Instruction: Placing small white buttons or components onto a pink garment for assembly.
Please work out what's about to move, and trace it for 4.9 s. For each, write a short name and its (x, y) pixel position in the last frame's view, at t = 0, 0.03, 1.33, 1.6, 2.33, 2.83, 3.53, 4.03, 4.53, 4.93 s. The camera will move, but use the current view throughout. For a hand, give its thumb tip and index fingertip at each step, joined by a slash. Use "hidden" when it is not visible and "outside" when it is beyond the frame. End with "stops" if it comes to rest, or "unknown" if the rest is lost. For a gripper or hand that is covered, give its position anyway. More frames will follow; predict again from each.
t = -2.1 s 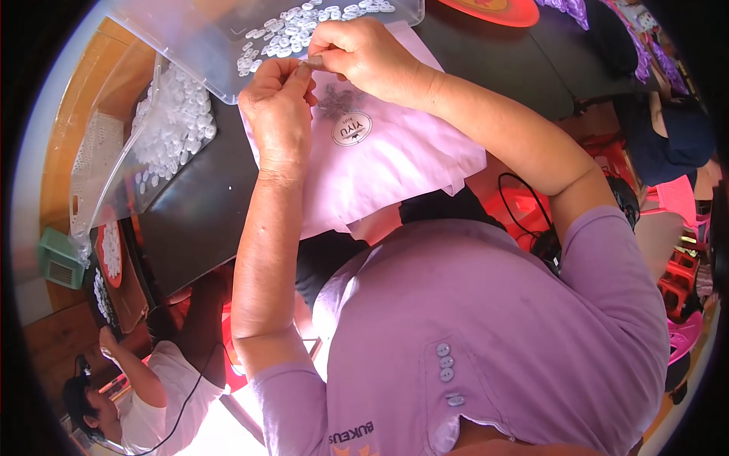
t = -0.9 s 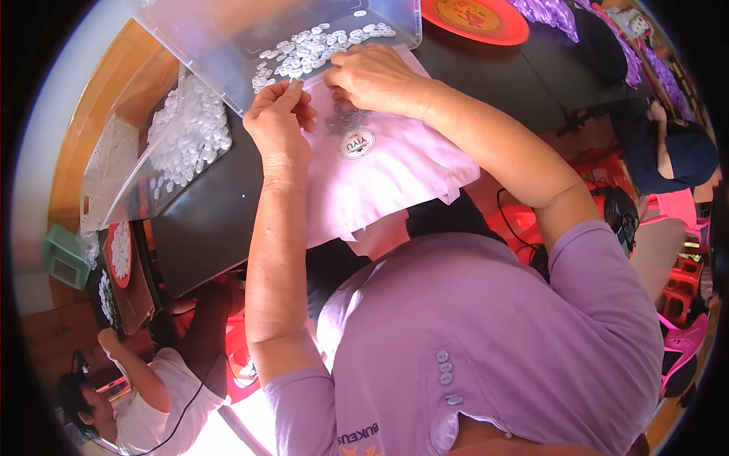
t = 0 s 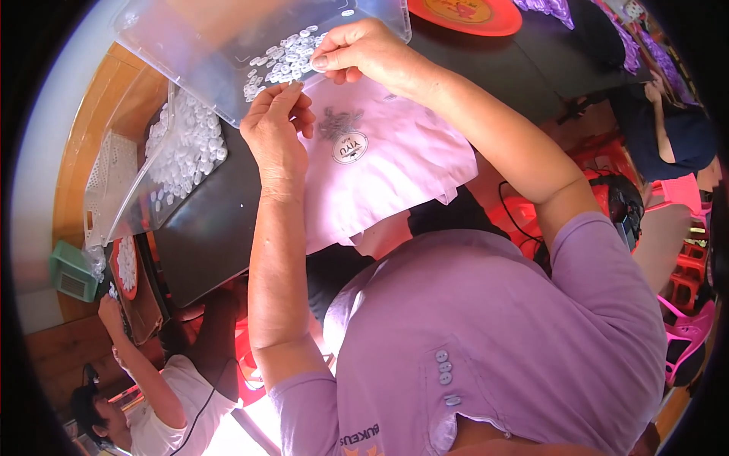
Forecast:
small white plastic piece: (318, 66) (318, 66) (308, 79) (305, 85) (308, 77) (308, 83) hidden hidden hidden hidden
left hand: (293, 86)/(296, 88) (293, 85)/(297, 88) (305, 84)/(312, 91) (303, 88)/(310, 94) (302, 82)/(309, 89) (301, 85)/(311, 91) (296, 89)/(300, 93) (371, 109)/(366, 107) (318, 95)/(316, 84) (341, 94)/(325, 79)
right hand: (313, 65)/(312, 67) (313, 63)/(312, 66) (308, 76)/(314, 84) (303, 80)/(315, 90) (305, 71)/(316, 81) (306, 78)/(315, 85) (356, 86)/(352, 82) (351, 94)/(355, 85) (338, 75)/(351, 72) (325, 79)/(343, 86)

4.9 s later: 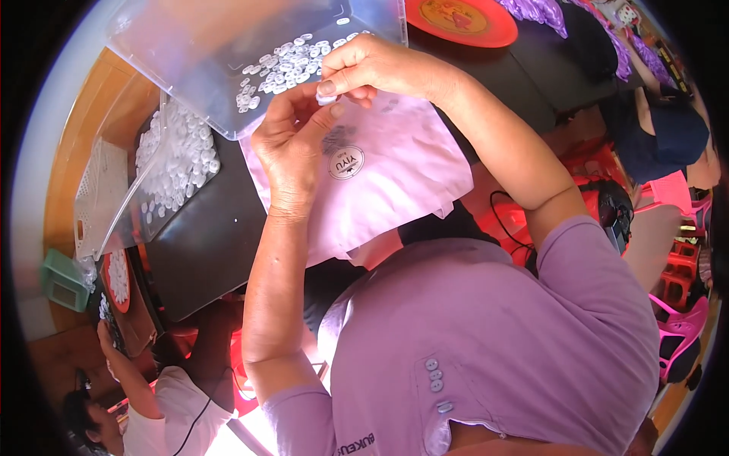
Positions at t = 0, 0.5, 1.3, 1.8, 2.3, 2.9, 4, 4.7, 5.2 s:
small white plastic piece: hidden hidden hidden hidden hidden hidden hidden (296, 85) (315, 66)
left hand: (338, 108)/(322, 91) (327, 104)/(309, 98) (262, 140)/(261, 136) (330, 127)/(329, 121) (326, 126)/(331, 120) (324, 127)/(329, 119) (319, 119)/(318, 117) (285, 91)/(294, 96) (278, 140)/(278, 139)
right hand: (322, 92)/(339, 99) (309, 96)/(325, 105) (325, 100)/(335, 91) (328, 85)/(337, 79) (331, 75)/(338, 73) (340, 71)/(339, 72) (341, 70)/(338, 72) (298, 95)/(293, 90) (314, 64)/(316, 63)

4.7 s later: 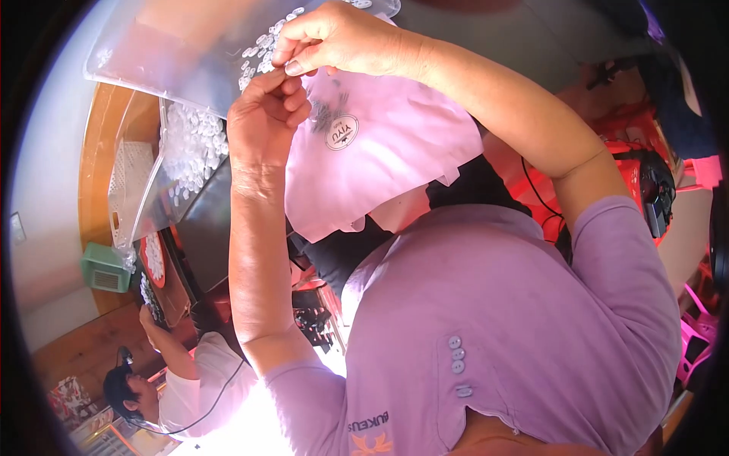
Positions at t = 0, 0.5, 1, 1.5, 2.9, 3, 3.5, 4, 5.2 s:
small white plastic piece: (281, 65) (299, 43) (299, 26) (300, 12) (296, 64) (296, 64) (297, 64) (298, 69) (291, 67)
left hand: (273, 72)/(283, 75) (280, 118)/(281, 116) (352, 88)/(351, 87) (349, 83)/(345, 80) (296, 117)/(294, 106) (294, 116)/(293, 102) (294, 117)/(287, 110) (303, 73)/(294, 76) (281, 73)/(290, 77)
right hand: (284, 74)/(281, 69) (296, 41)/(299, 39) (300, 18)/(300, 19) (303, 5)/(302, 9) (296, 60)/(301, 57) (297, 61)/(301, 56) (299, 60)/(300, 55) (296, 66)/(302, 68) (295, 63)/(299, 56)

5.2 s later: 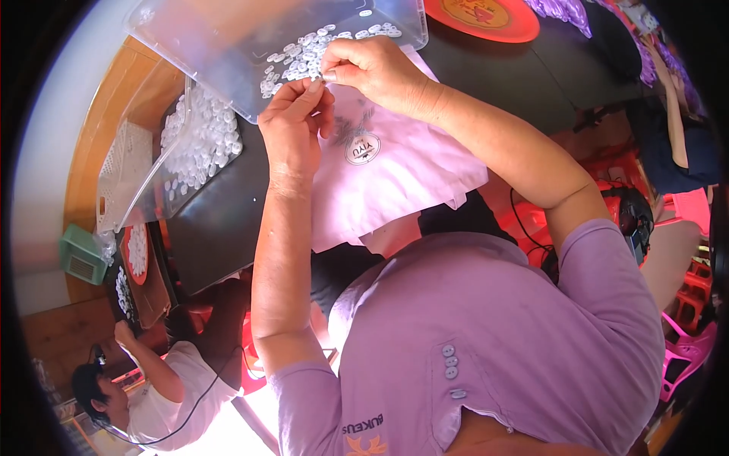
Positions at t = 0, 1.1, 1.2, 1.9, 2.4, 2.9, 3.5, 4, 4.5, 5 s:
small white plastic piece: hidden hidden hidden hidden hidden hidden (380, 73) (381, 75) (381, 74) (315, 67)
left hand: (312, 81)/(318, 87) (322, 86)/(323, 90) (321, 86)/(322, 91) (320, 87)/(322, 93) (287, 87)/(287, 94) (289, 88)/(287, 93) (290, 86)/(290, 92) (300, 88)/(301, 93) stops
right hand: (327, 74)/(332, 69) (330, 78)/(332, 74) (329, 78)/(332, 76) (331, 73)/(334, 77) (326, 60)/(326, 60) (333, 72)/(333, 66) (386, 68)/(383, 64) (386, 76)/(381, 70) (389, 75)/(389, 72) (309, 65)/(318, 70)

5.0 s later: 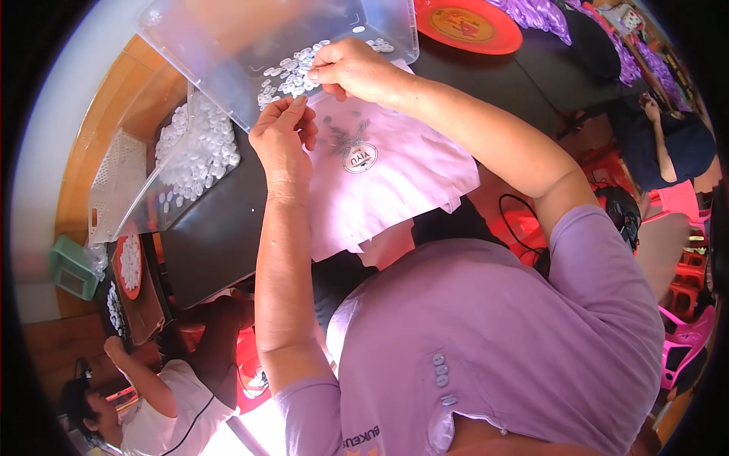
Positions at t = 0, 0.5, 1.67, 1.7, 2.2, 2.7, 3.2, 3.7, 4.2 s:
small white plastic piece: (312, 80) (312, 83) (311, 89) (310, 89) (308, 97) hidden hidden hidden hidden
left hand: (300, 96)/(301, 103) (301, 96)/(301, 101) (308, 97)/(311, 102) (307, 97)/(311, 102) (306, 97)/(312, 105) (302, 95)/(305, 101) (314, 98)/(315, 101) (334, 107)/(329, 106) (344, 115)/(336, 107)
right hand: (306, 78)/(314, 83) (310, 79)/(315, 87) (310, 84)/(315, 92) (310, 84)/(315, 92) (305, 94)/(317, 103) (359, 79)/(373, 77) (367, 82)/(379, 79) (371, 98)/(379, 92) (370, 107)/(375, 97)

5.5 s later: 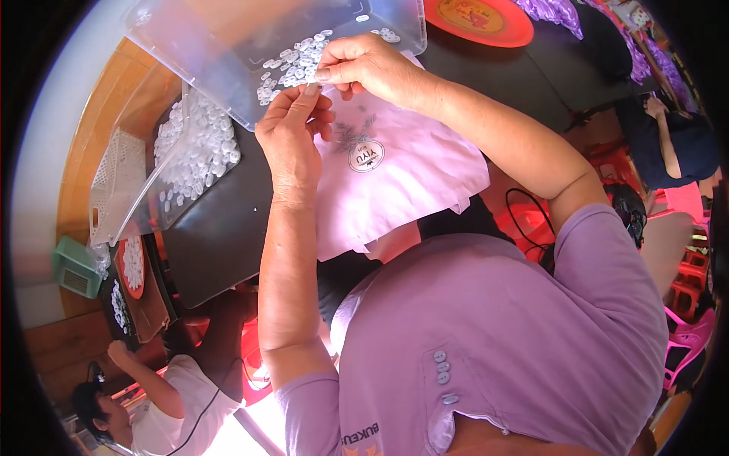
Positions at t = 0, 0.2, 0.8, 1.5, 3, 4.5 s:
small white plastic piece: (318, 81) (324, 80) (332, 78) (321, 83) hidden hidden
small white plastic piece: hidden hidden hidden hidden (361, 84) (335, 85)
left hand: (309, 86)/(317, 91) (312, 88)/(321, 95) (321, 89)/(327, 95) (310, 90)/(320, 97) (297, 89)/(306, 96) (342, 94)/(333, 80)
right hand: (317, 77)/(324, 84) (321, 75)/(328, 82) (325, 77)/(331, 83) (320, 80)/(335, 91) (361, 82)/(371, 76) (336, 85)/(357, 90)

